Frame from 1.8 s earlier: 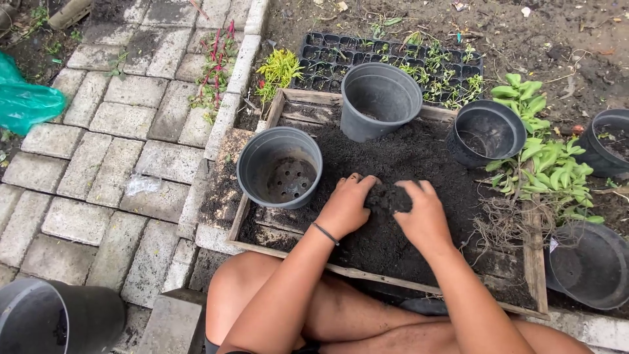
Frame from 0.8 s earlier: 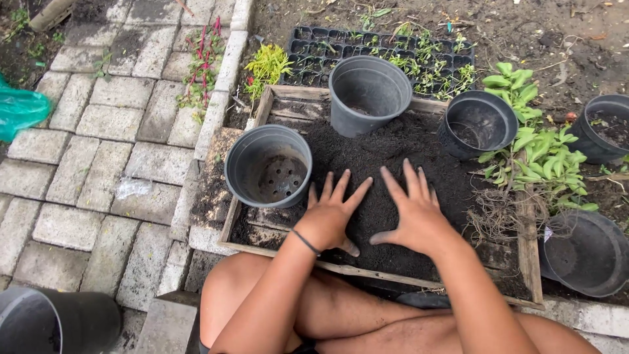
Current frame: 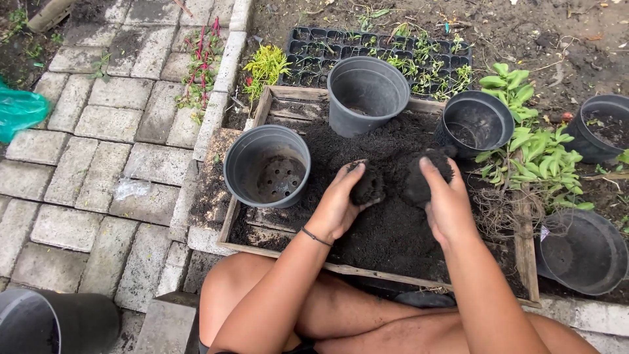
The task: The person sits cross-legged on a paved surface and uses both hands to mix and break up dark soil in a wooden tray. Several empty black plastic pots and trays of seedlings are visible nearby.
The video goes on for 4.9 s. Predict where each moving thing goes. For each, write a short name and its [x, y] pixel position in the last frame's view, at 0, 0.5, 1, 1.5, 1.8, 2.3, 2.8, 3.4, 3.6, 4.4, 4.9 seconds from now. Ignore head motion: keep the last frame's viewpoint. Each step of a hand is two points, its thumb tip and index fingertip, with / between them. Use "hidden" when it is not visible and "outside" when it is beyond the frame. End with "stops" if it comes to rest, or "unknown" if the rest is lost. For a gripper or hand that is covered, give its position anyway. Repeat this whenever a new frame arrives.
left hand: [363, 162]/[364, 159] [411, 202]/[400, 153] [365, 249]/[369, 183] [363, 197]/[364, 179] [364, 166]/[362, 160] [410, 207]/[413, 167] [373, 219]/[373, 172] [376, 169]/[373, 160] [406, 203]/[401, 162] [362, 199]/[371, 173] [380, 169]/[380, 149]
right hand: [422, 158]/[429, 149] [423, 165]/[405, 160] [390, 246]/[402, 176] [397, 205]/[401, 176] [426, 159]/[428, 147] [427, 173]/[412, 168] [393, 218]/[392, 170] [390, 177]/[413, 155] [413, 172]/[403, 167] [402, 205]/[398, 175] [398, 174]/[405, 165]

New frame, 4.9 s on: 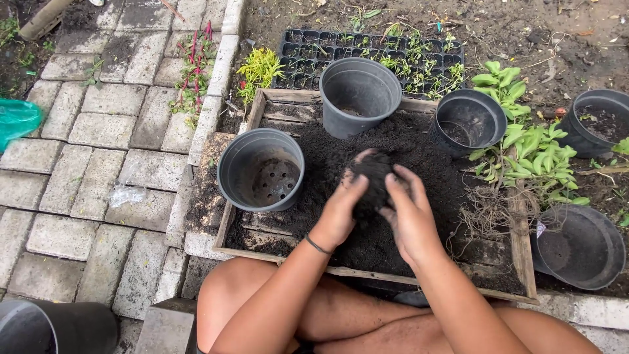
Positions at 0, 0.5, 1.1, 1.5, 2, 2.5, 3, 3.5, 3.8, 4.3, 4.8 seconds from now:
left hand: [370, 170]/[371, 150] [362, 224]/[369, 167] [355, 161]/[361, 154] [389, 202]/[388, 164] [361, 220]/[366, 184] [355, 167]/[351, 160] [385, 200]/[384, 161] [355, 213]/[358, 183] [360, 182]/[356, 163] [357, 236]/[329, 183] [387, 216]/[350, 189]
right hand: [388, 174]/[395, 165] [381, 222]/[385, 174] [404, 160]/[409, 134] [406, 173]/[396, 165] [379, 219]/[377, 181] [403, 168]/[402, 151] [410, 171]/[396, 157] [384, 212]/[373, 184] [389, 181]/[398, 164] [378, 232]/[407, 195] [357, 248]/[391, 200]

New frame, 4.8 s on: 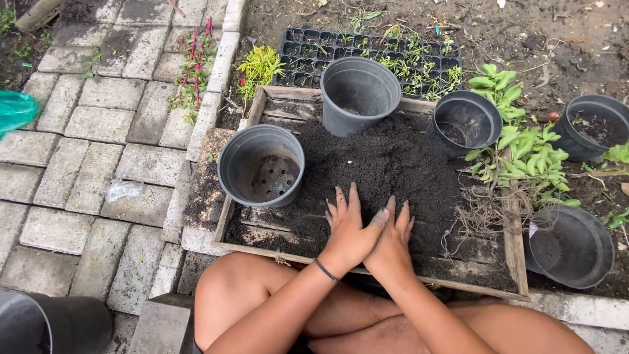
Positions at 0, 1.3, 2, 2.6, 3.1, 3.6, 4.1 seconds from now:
dark potting soil: [374, 179] [370, 180] [385, 182] [386, 187] [387, 193] [372, 194] [377, 183]
left hand: [388, 212]/[352, 185] [354, 232]/[315, 211] [403, 237]/[358, 222] [396, 233]/[361, 221] [365, 248]/[359, 204] [354, 269]/[345, 237] [348, 212]/[346, 198]
right hand: [357, 244]/[392, 197] [365, 240]/[403, 222] [346, 268]/[376, 218] [354, 257]/[377, 219] [402, 263]/[406, 211] [368, 265]/[384, 236] [385, 220]/[398, 213]

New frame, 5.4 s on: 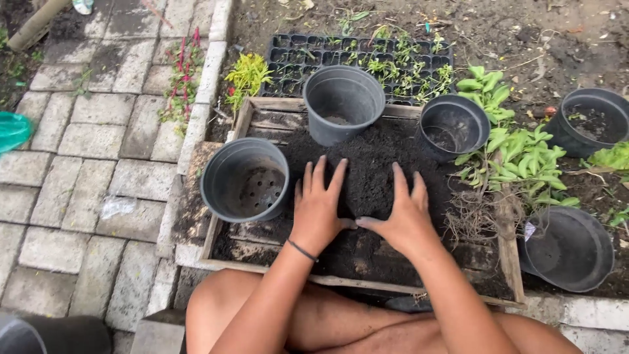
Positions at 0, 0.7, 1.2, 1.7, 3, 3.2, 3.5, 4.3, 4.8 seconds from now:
left hand: [350, 227]/[341, 160] [337, 187]/[340, 163] [342, 158]/[357, 153] [372, 184]/[374, 146] [348, 237]/[352, 161] [362, 231]/[354, 162] [346, 209]/[349, 166] [355, 224]/[355, 154] [339, 186]/[343, 158]
right hand: [361, 221]/[399, 165] [384, 192]/[397, 167] [433, 150]/[420, 128] [392, 179]/[405, 151] [387, 242]/[393, 165] [373, 225]/[392, 157] [387, 211]/[387, 171] [364, 200]/[391, 152] [391, 192]/[399, 165]

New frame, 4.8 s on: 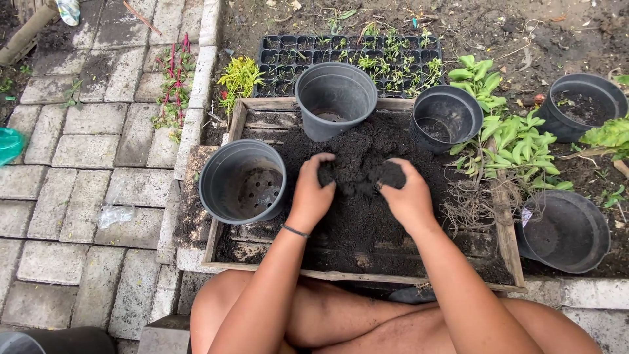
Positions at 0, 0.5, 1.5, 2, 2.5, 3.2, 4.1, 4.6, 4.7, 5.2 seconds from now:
left hand: [332, 186]/[334, 158] [352, 213]/[355, 158] [351, 212]/[354, 155] [336, 189]/[344, 168] [349, 222]/[351, 158] [336, 173]/[328, 141] [364, 224]/[333, 161] [356, 206]/[336, 146] [353, 209]/[337, 155] [345, 186]/[340, 154]
right hand: [383, 189]/[388, 162] [354, 202]/[364, 157] [361, 220]/[363, 163] [373, 200]/[372, 174] [355, 223]/[359, 165] [372, 183]/[379, 155] [368, 113]/[383, 110] [343, 166]/[361, 140] [339, 183]/[362, 141] [367, 168]/[379, 143]

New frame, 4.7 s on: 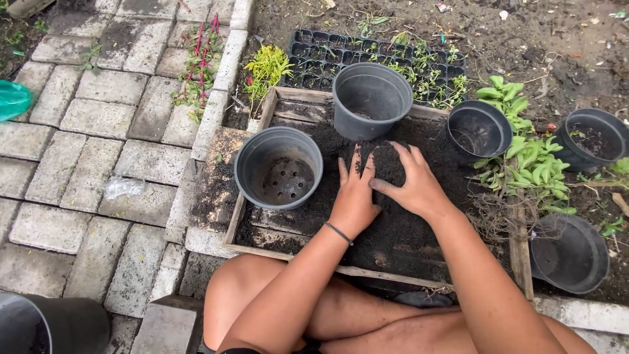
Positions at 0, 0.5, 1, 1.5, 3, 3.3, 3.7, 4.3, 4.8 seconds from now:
left hand: [375, 207]/[367, 154] [371, 184]/[370, 153] [388, 224]/[386, 154] [360, 197]/[377, 161] [368, 165]/[343, 132] [375, 198]/[388, 150] [366, 190]/[374, 163] [379, 190]/[374, 179] [369, 183]/[363, 144]
right hand: [369, 180]/[392, 143] [397, 170]/[409, 147] [390, 217]/[416, 160] [391, 198]/[392, 167] [414, 169]/[427, 151] [384, 189]/[394, 149] [394, 189]/[395, 158] [390, 186]/[388, 170] [393, 181]/[410, 159]

